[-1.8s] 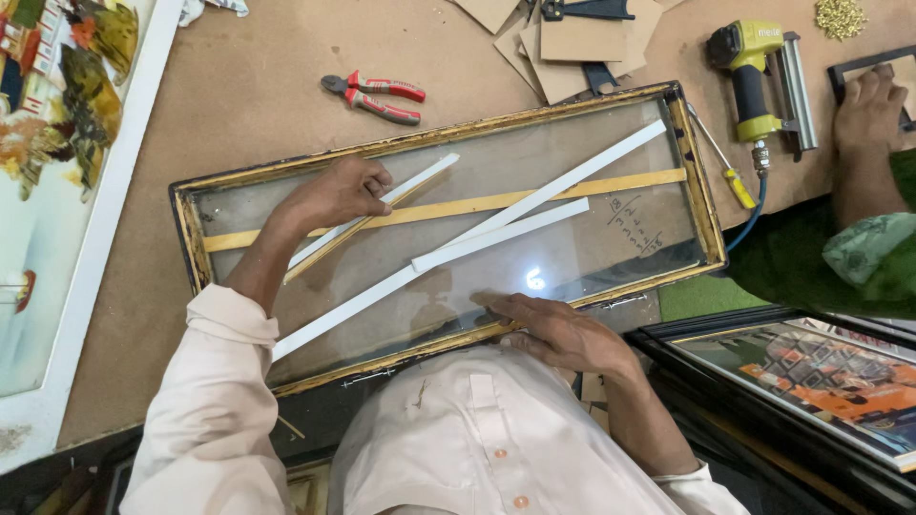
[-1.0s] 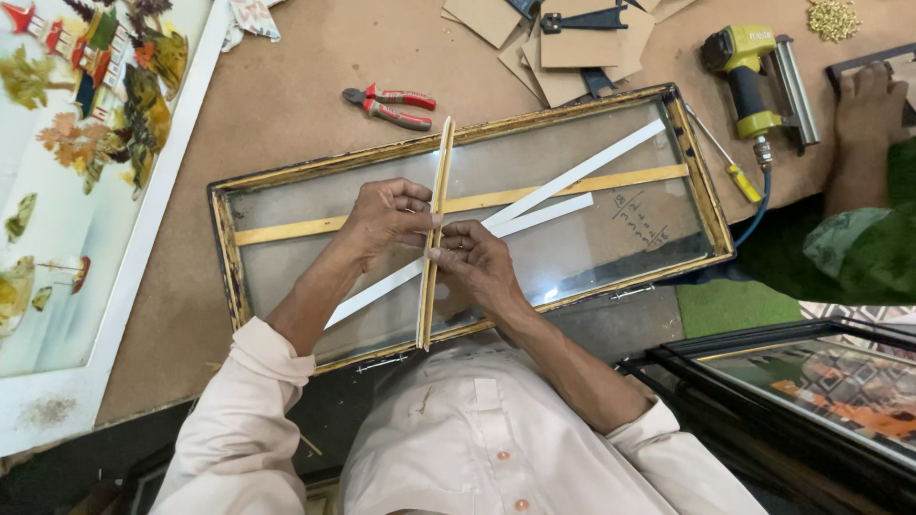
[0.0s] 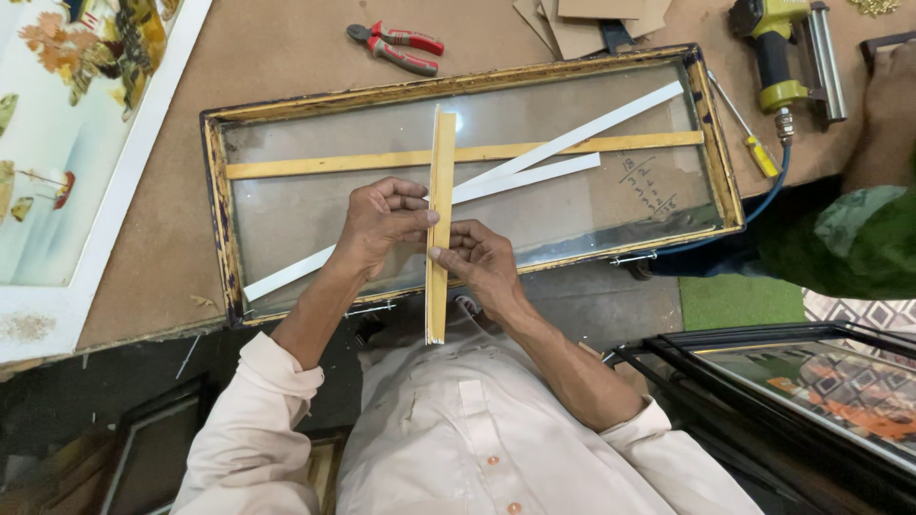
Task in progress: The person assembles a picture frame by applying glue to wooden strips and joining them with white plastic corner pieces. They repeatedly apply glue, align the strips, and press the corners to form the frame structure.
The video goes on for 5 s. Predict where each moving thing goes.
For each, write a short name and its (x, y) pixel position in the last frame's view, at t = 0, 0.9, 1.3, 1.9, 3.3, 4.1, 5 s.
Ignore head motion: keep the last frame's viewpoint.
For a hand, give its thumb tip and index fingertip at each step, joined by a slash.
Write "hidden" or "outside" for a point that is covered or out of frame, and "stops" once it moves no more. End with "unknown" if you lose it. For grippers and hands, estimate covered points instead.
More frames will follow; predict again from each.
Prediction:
short wooden strips with white backing: (439, 226) (371, 232) (371, 234) (370, 244) (240, 262) stops
short white strip: (518, 179) (518, 179) (518, 179) (518, 179) (508, 176) (497, 164) (455, 101)
left hand: (433, 214)/(425, 193) (362, 221)/(363, 197) (371, 217)/(369, 195) (374, 226)/(373, 203) (227, 249)/(226, 229) (228, 252)/(226, 231) (222, 253)/(217, 232)
right hand: (438, 252)/(439, 232) (367, 257)/(369, 238) (361, 257)/(364, 236) (357, 268)/(364, 242) (495, 189)/(483, 171) (491, 175)/(483, 157) (479, 177)/(471, 170)

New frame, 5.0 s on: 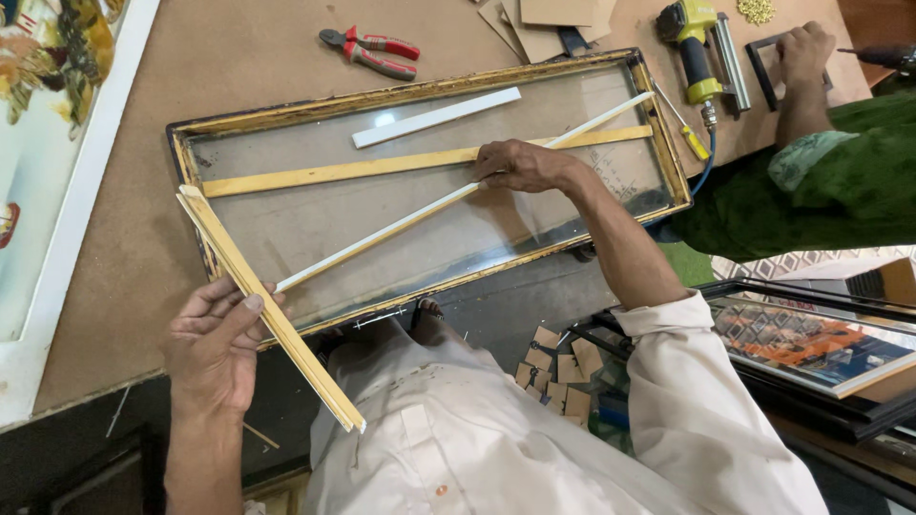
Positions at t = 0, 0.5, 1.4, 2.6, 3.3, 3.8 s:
short wooden strips with white backing: (269, 309) (259, 315) (263, 310) (275, 280) (276, 277) (308, 255)
long white and wood strip: (469, 190) (460, 185) (427, 94) stops
long white and wood strip: (429, 160) (429, 160) (446, 161) (433, 173) (455, 169) (495, 101)
left hand: (253, 301)/(242, 280) (244, 307)/(232, 285) (250, 304)/(236, 280) (265, 276)/(254, 254) (260, 266)/(248, 241) (298, 243)/(285, 223)
right hand: (488, 188)/(477, 182) (499, 177)/(492, 170) (473, 167)/(469, 156) (514, 201)/(507, 164) (498, 182)/(492, 167) (435, 165)/(433, 138)

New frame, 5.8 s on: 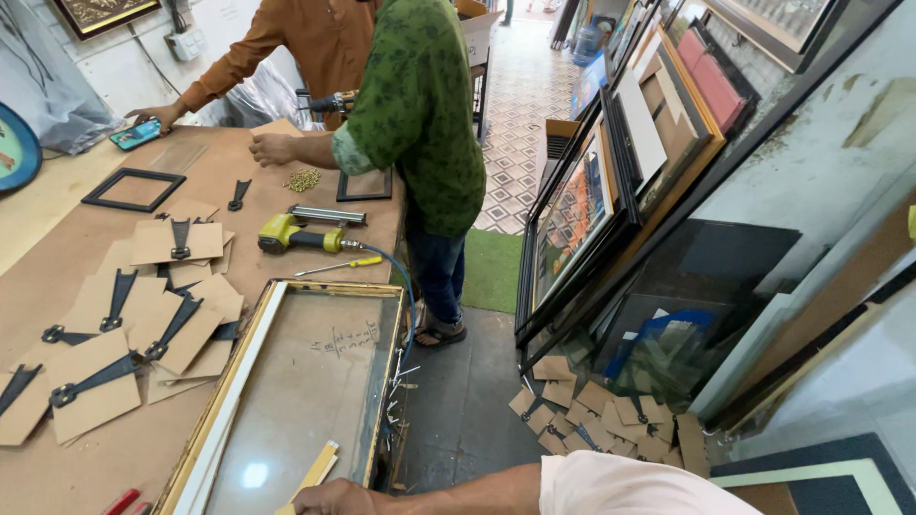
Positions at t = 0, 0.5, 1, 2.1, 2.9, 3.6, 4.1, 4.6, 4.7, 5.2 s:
short wooden strips with white backing: hidden hidden outside (263, 511) stops
short wooden strip: hidden (326, 514) outside outside outside outside outside outside outside outside
yellow glue bottle with red nozzle: hidden hidden hidden hidden hidden outside outside outside outside (426, 453)
right hand: outside outside/(322, 495) (322, 493)/(316, 477) outside outside outside outside outside outside (430, 416)/(420, 412)

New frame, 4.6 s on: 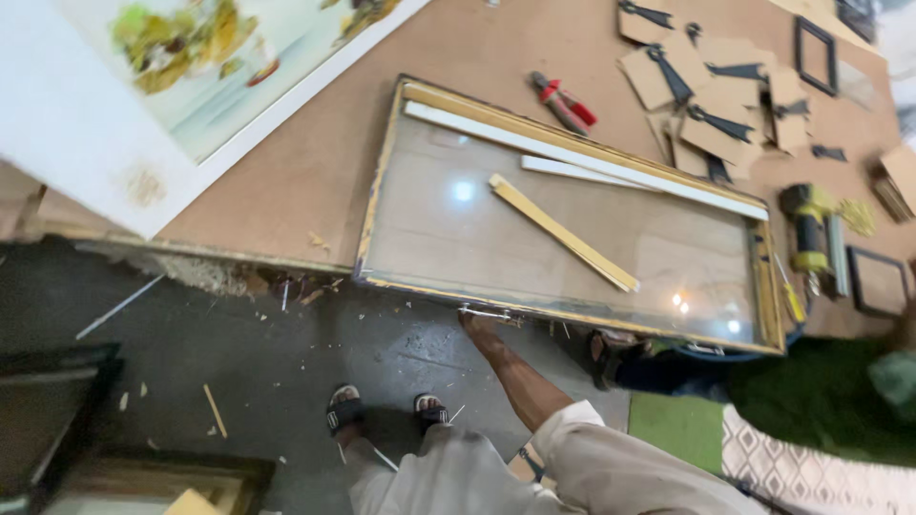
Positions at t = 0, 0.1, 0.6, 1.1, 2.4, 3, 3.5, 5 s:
short wooden strip: (192, 505) (274, 452) (592, 357) (580, 338) (619, 341) (547, 336) (538, 340) (541, 332)
rectangular picture frame with glass: (572, 222) (572, 222) (572, 222) (572, 222) (618, 236) (563, 218) stops
yellow glue bottle with red nozzle: (465, 324) (471, 325) (653, 431) (698, 434) (759, 397) (669, 343) (630, 445) (620, 417)
left hand: (284, 490)/(280, 482) (298, 450)/(295, 440) (530, 361)/(528, 356) (516, 343)/(515, 338) (549, 330)/(545, 313) (530, 345)/(543, 320) (432, 374)/(455, 320) (437, 364)/(462, 316)
right hand: (455, 297)/(468, 287) (472, 332)/(485, 319) (665, 431)/(660, 416) (714, 416)/(704, 417) (746, 384)/(761, 374) (625, 338)/(664, 338) (580, 446)/(624, 452) (581, 420)/(601, 428)

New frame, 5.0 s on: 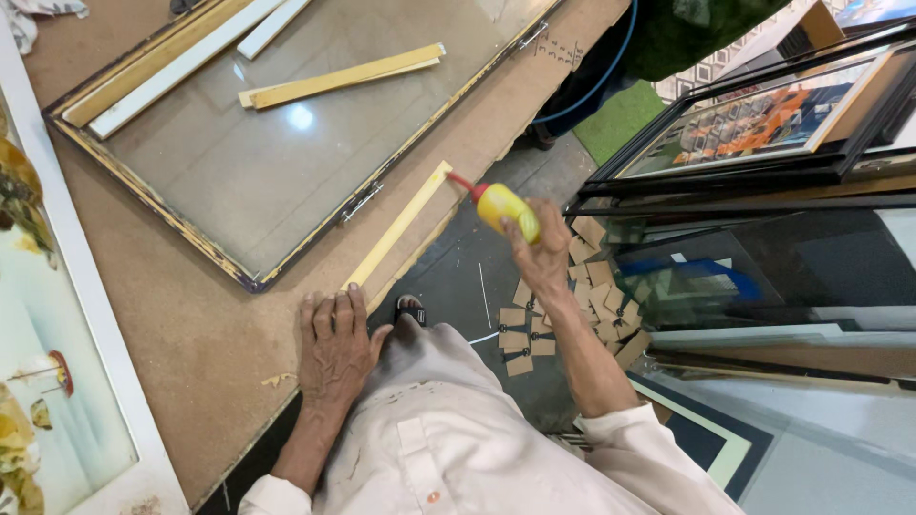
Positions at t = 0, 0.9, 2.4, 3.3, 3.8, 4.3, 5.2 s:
yellow glue bottle with red nozzle: (505, 212) (471, 261) (431, 324) (451, 303) (444, 308) (447, 312) (455, 298)
left hand: (390, 327)/(354, 288) (385, 333)/(356, 290) (377, 352)/(356, 305) (368, 356)/(357, 311) (377, 366)/(350, 306) stops
right hand: (503, 227)/(520, 212) (484, 253)/(497, 235) (449, 315)/(462, 298) (447, 322)/(459, 303) (441, 322)/(454, 300) (444, 321)/(454, 299) (452, 315)/(461, 294)

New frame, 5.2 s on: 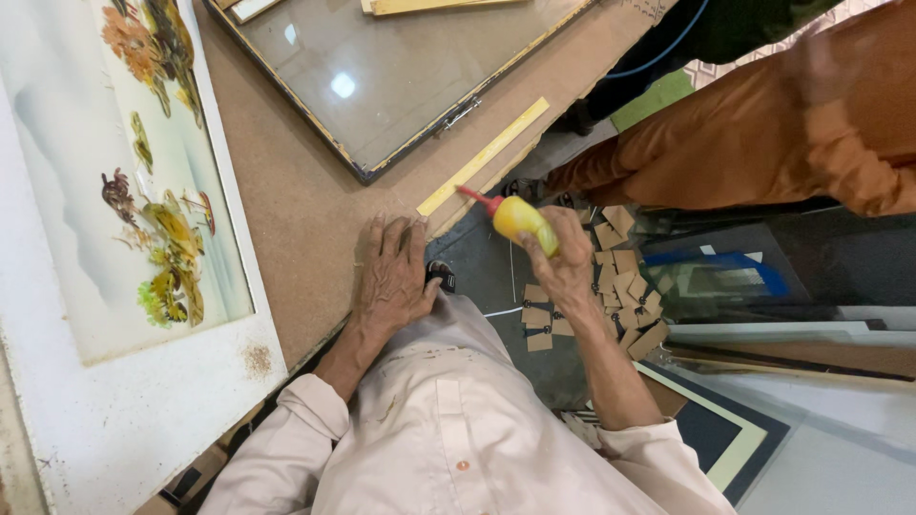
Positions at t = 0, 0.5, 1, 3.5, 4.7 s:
short wooden strips with white backing: (441, 3) (441, 3) (441, 3) (359, 115) (331, 336)
yellow glue bottle with red nozzle: (522, 225) (515, 219) (598, 173) (574, 336) (421, 288)
left hand: (438, 284)/(417, 218) (437, 281)/(420, 218) (440, 276)/(419, 216) (413, 180)/(408, 181) (313, 397)/(317, 385)
right hand: (516, 241)/(529, 221) (526, 218)/(540, 200) (606, 175)/(610, 165) (601, 344)/(563, 315) (425, 297)/(432, 277)

